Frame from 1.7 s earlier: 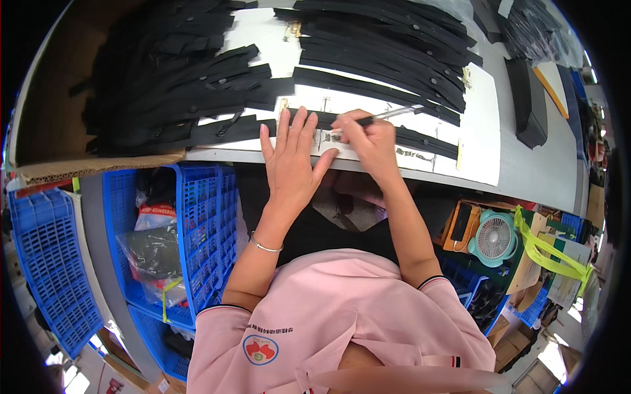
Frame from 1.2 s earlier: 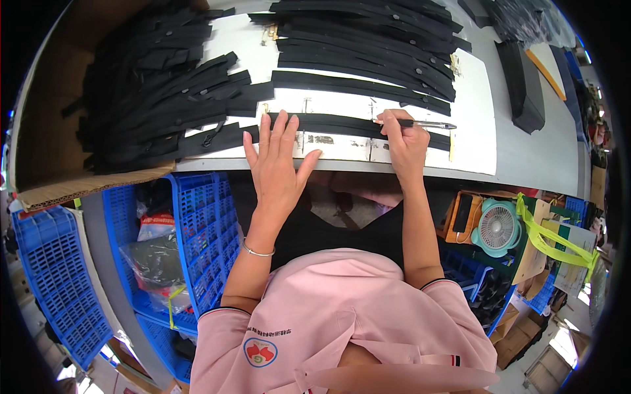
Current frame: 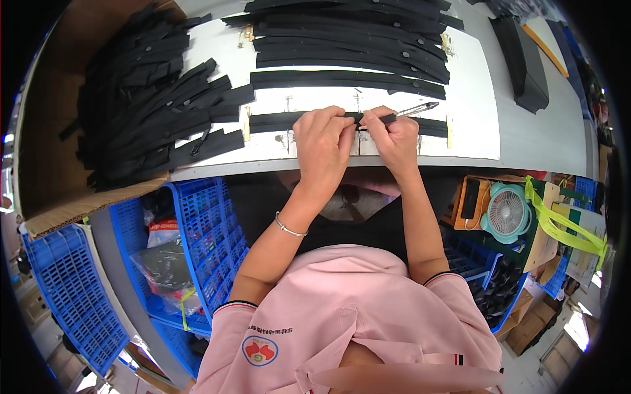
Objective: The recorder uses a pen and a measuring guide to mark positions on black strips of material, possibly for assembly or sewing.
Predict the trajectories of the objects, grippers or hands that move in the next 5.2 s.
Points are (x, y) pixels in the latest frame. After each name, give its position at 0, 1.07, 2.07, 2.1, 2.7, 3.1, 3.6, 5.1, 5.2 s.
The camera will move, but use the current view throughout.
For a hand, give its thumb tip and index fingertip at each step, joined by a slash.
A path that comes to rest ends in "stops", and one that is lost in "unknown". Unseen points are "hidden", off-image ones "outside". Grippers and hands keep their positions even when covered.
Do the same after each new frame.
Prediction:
marking pen with black grip: (399, 114) (448, 117) (460, 126) (461, 126) (466, 126) (439, 118) (428, 161) (385, 122) (353, 109)
black zipper strip: (355, 120) (350, 121) (349, 118) (348, 114) (353, 80) (343, 79) (349, 80) stops
black zipper strip: hidden hidden hidden hidden hidden hidden (330, 120) (341, 118) (347, 117)
left hand: (350, 128)/(350, 122) (405, 130)/(406, 122) (392, 132)/(400, 115) (390, 132)/(398, 113) (278, 113)/(287, 90) (229, 112)/(229, 108) (399, 123)/(403, 117) (296, 148)/(284, 121) (298, 148)/(285, 122)
right hand: (367, 114)/(368, 123) (425, 108)/(418, 114) (436, 113)/(427, 120) (439, 114)/(430, 120) (445, 111)/(434, 114) (427, 101)/(427, 87) (424, 132)/(431, 118) (349, 111)/(342, 106) (320, 105)/(314, 104)

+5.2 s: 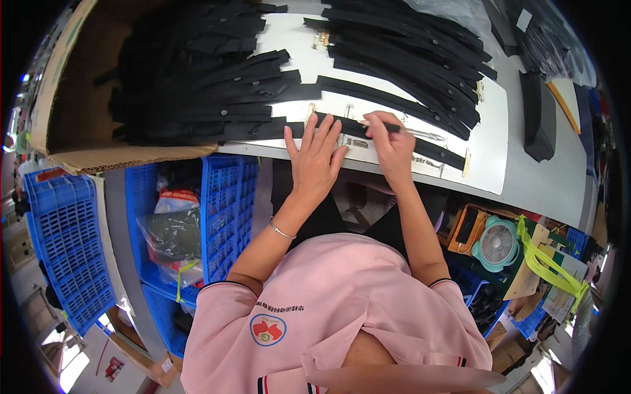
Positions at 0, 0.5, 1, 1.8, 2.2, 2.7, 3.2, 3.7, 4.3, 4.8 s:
marking pen with black grip: (399, 129) (382, 124) (378, 127) (384, 158) (422, 168) (431, 161) (426, 145) (427, 147) (472, 169) (465, 162)
left hand: (343, 149)/(338, 125) (345, 150)/(338, 127) (342, 149)/(339, 126) (337, 150)/(334, 126) (339, 149)/(337, 125) (392, 143)/(394, 138) (392, 142)/(394, 139) (391, 143)/(392, 139) (388, 142)/(390, 139) (428, 156)/(429, 149)
right hand: (374, 120)/(368, 117) (355, 117)/(355, 117) (351, 126)/(352, 131) (375, 137)/(377, 127) (408, 145)/(412, 138) (411, 139)/(412, 132) (405, 135)/(405, 134) (404, 138)/(403, 144) (453, 148)/(449, 148) (449, 148)/(446, 150)

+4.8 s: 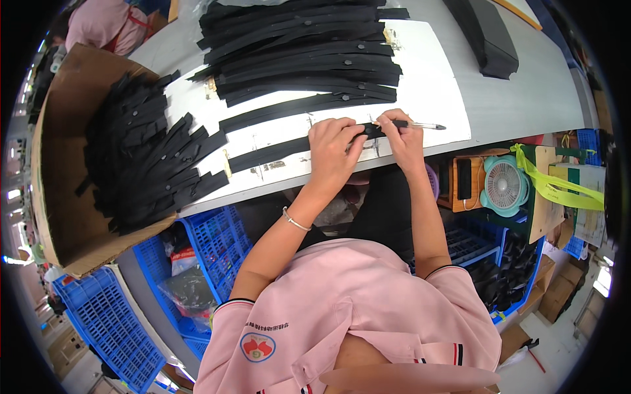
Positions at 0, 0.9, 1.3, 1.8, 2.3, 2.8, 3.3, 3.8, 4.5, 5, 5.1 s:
marking pen with black grip: (408, 124) (402, 128) (421, 129) (425, 126) (422, 119) (421, 115) (377, 153) (411, 152) (331, 136) (296, 135) (295, 136)
black zipper strip: (308, 103) (308, 103) (303, 100) (299, 88) hidden hidden hidden hidden hidden hidden hidden
black zipper strip: (307, 144) (309, 143) (305, 108) (304, 97) stops
black zipper strip: (189, 193) (189, 193) (189, 193) (189, 193) (183, 199) (192, 196) (282, 139) (311, 137) (304, 144) stops
left hand: (360, 140)/(358, 132) (366, 138)/(364, 130) (357, 103)/(343, 66) (353, 89)/(327, 50) (219, 194)/(213, 176) (233, 173)/(234, 165) (360, 129)/(359, 112) (293, 161)/(271, 142) (276, 170)/(256, 151) stops
right hand: (383, 119)/(381, 122) (381, 126)/(381, 134) (392, 124)/(390, 133) (398, 120)/(393, 125) (397, 111)/(391, 111) (394, 106)/(387, 106) (367, 138)/(365, 122) (397, 134)/(396, 118) (299, 137)/(292, 135) (268, 142)/(271, 141) (267, 142)/(270, 140)

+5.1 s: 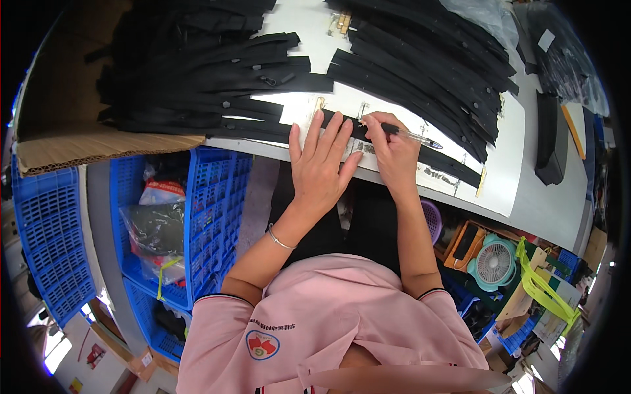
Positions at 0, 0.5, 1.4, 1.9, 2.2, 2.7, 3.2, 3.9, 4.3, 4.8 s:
marking pen with black grip: (399, 132) (397, 133) (453, 153) (449, 154) (444, 152) (488, 181) (479, 175) (494, 180) (463, 199) (453, 204)
black zipper strip: (406, 147) (414, 149) (405, 146) (411, 149) (413, 149) (413, 150) (407, 147) (406, 145) (435, 156) (435, 156)
left hand: (356, 154)/(346, 125) (356, 154)/(348, 125) (379, 160)/(377, 131) (401, 154)/(404, 146) (400, 153)/(404, 146) (403, 153)/(406, 146) (448, 168)/(449, 162) (447, 164)/(452, 155) (455, 203)/(458, 188) (455, 201)/(459, 183)
right hand: (368, 120)/(367, 119) (364, 128)/(363, 135) (430, 139)/(426, 148) (425, 145)/(421, 151) (424, 147)/(421, 153) (471, 165)/(465, 168) (467, 160)/(462, 164) (481, 164)/(478, 168) (471, 192)/(468, 197) (432, 235)/(428, 212)

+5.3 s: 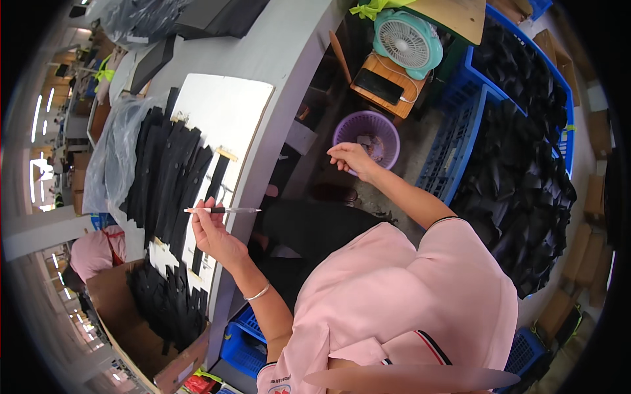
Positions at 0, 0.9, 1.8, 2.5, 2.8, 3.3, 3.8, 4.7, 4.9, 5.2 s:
marking pen with black grip: (223, 210) (243, 214) (242, 209) (250, 207) (258, 221) (266, 223) (270, 221) (249, 220) (233, 222) (236, 224)
black-handled scissors: hidden hidden hidden (352, 184) (299, 205) (300, 211) (303, 213) (360, 174) (343, 136) hidden
left hand: (198, 211)/(200, 202) (234, 216)/(237, 209) (239, 213)/(239, 202) (238, 200)/(239, 191) (248, 215)/(249, 205) (259, 219)/(259, 210) (262, 215)/(262, 208) (230, 217)/(233, 210) (215, 221)/(219, 215) (223, 224)/(224, 218)
right hand: (330, 153)/(327, 154) (269, 73)/(270, 73) (285, 67)/(284, 70) (346, 193)/(351, 180) (301, 231)/(302, 202) (302, 238)/(304, 209) (303, 238)/(311, 212) (356, 182)/(366, 172) (348, 145)/(353, 134) (335, 102)/(334, 88)

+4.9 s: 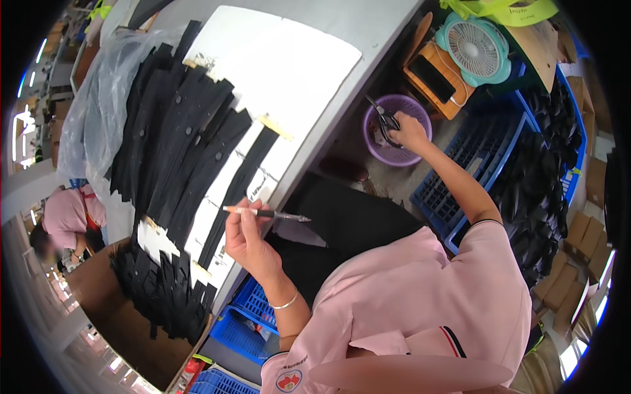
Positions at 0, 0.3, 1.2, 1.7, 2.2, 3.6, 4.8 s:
marking pen with black grip: (266, 214) (267, 215) (276, 209) (301, 225) (276, 175) (310, 174) (207, 220)
black zipper strip: (235, 193) (235, 193) (235, 193) (235, 193) (221, 202) (237, 210) (224, 217)
left hand: (243, 211)/(245, 201) (249, 213)/(250, 204) (267, 210)/(268, 199) (276, 230)/(284, 217) (237, 235)/(214, 225) (240, 216)/(224, 209) (243, 243)/(214, 243)
right hand: (389, 132)/(395, 121) (377, 78)/(380, 63) (376, 119)/(375, 107) (296, 224)/(282, 189) (265, 161)/(238, 162) (295, 165)/(274, 149) (206, 234)/(203, 231)

